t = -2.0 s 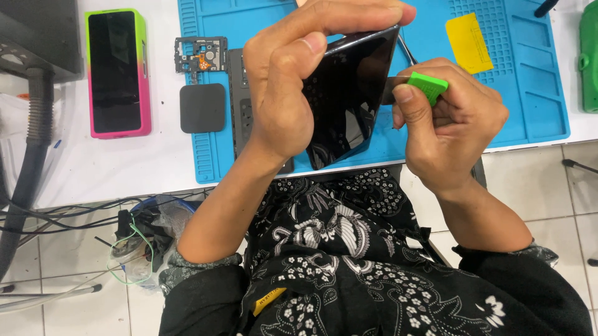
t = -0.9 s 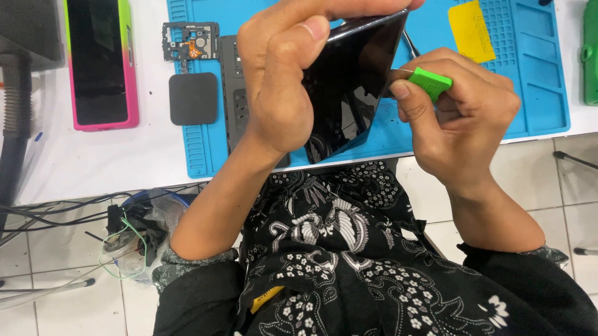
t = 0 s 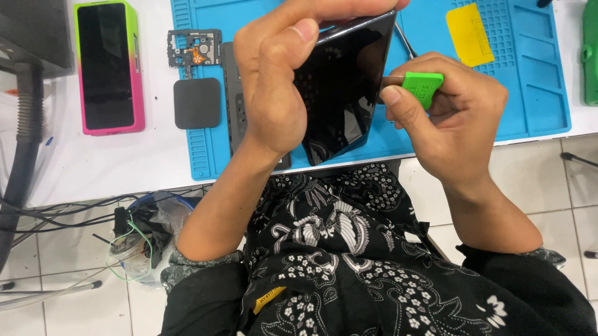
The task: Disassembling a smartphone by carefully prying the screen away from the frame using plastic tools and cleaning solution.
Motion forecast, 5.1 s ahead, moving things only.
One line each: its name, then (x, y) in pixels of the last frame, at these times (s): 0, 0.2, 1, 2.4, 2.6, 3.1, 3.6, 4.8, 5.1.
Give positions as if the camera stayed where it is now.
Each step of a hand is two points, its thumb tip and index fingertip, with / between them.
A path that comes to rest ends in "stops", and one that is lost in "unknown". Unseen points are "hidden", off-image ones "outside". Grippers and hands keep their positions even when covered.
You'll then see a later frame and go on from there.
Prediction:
black smartphone: (342, 87) (334, 82) (324, 79) (325, 80) (323, 78) (323, 80) (323, 77) (324, 89) (334, 84)
green-handled metal pry blade: (416, 87) (410, 78) (397, 71) (397, 77) (396, 73) (398, 62) (400, 58) (409, 23) (422, 24)
left hand: (305, 27)/(373, 10) (296, 19)/(360, 1) (282, 12)/(334, 0) (280, 13)/(329, 5) (281, 15)/outside (283, 16)/outside (283, 15)/outside outside (251, 32)/(343, 43)
right hand: (383, 84)/(394, 94) (374, 83)/(385, 87) (374, 71)/(388, 96) (368, 77)/(384, 93) (369, 73)/(381, 93) (370, 61)/(370, 75) (366, 64)/(372, 64) (385, 118)/(376, 102) (387, 123)/(379, 101)

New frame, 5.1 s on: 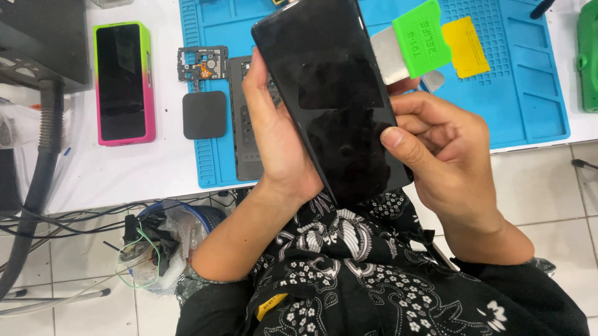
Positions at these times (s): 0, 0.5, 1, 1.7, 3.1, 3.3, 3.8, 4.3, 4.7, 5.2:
black smartphone: (332, 98) (341, 103) (334, 112) (327, 112) (327, 95) (328, 93) (334, 92) stops
green-handled metal pry blade: (412, 43) (417, 64) (458, 95) (418, 137) (399, 81) (402, 83) (404, 103) (401, 113) (403, 109) (403, 101)
left hand: (254, 53)/(339, 61) (267, 60)/(380, 71) (262, 76)/(385, 82) (249, 92)/(363, 72) (272, 99)/(271, 69) (274, 97)/(271, 73) (276, 81)/(308, 48) (280, 76)/(357, 62) (280, 78)/(330, 58) (276, 83)/(281, 55)
right hand: (384, 133)/(377, 113) (432, 120)/(417, 110) (439, 95)/(444, 113) (401, 134)/(413, 144) (384, 74)/(385, 102) (384, 79)/(391, 112) (384, 102)/(398, 130) (381, 112)/(393, 130) (385, 103)/(388, 134) (386, 94)/(387, 127)

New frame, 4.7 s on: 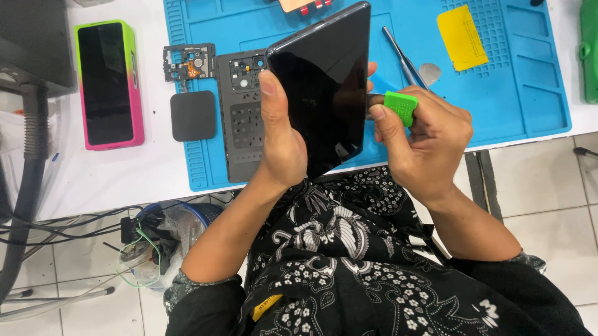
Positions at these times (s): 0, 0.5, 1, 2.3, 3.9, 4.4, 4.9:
black smartphone: (323, 90) (323, 89) (320, 88) (323, 92) (344, 117) (320, 101) (323, 105)
green-handled metal pry blade: (395, 107) (395, 99) (395, 93) (395, 96) (402, 93) (386, 72) (388, 78)
left hand: (264, 79)/(318, 54) (261, 84)/(268, 53) (264, 78)/(340, 54) (262, 84)/(290, 44) (291, 62)/(358, 54) (254, 48)/(342, 38) (255, 55)/(340, 42)
right hand: (376, 102)/(381, 134) (377, 92)/(379, 126) (376, 86)/(377, 117) (369, 91)/(380, 128) unknown

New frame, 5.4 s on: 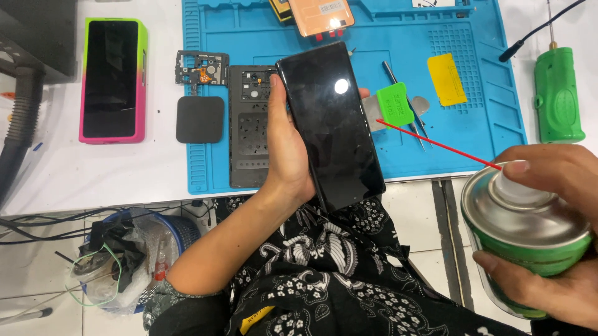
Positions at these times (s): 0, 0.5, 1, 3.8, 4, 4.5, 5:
green spray can with red straw: (525, 235) (523, 234) (523, 234) (590, 124) hidden hidden hidden
left hand: (276, 76)/(351, 78) (275, 77)/(351, 78) (274, 78)/(352, 80) (274, 86)/(353, 82) (270, 88)/(347, 79) stops
right hand: (484, 260)/(510, 169) (482, 262)/(510, 172) (483, 261)/(509, 171) (452, 122)/(443, 110) (387, 125)/(393, 127) (374, 123)/(377, 137) (373, 122)/(377, 137)

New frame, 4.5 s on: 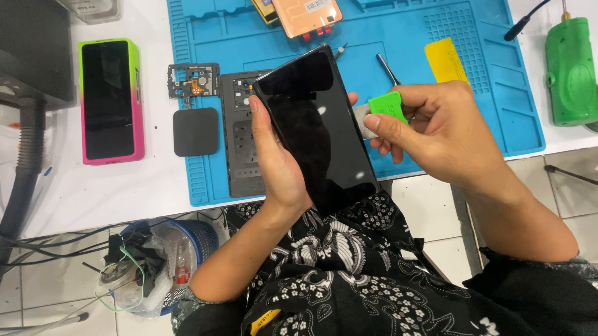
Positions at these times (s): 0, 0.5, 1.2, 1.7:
right hand: (366, 121)/(371, 135) (366, 120)/(372, 134) (365, 118)/(356, 117) (363, 117)/(355, 118)

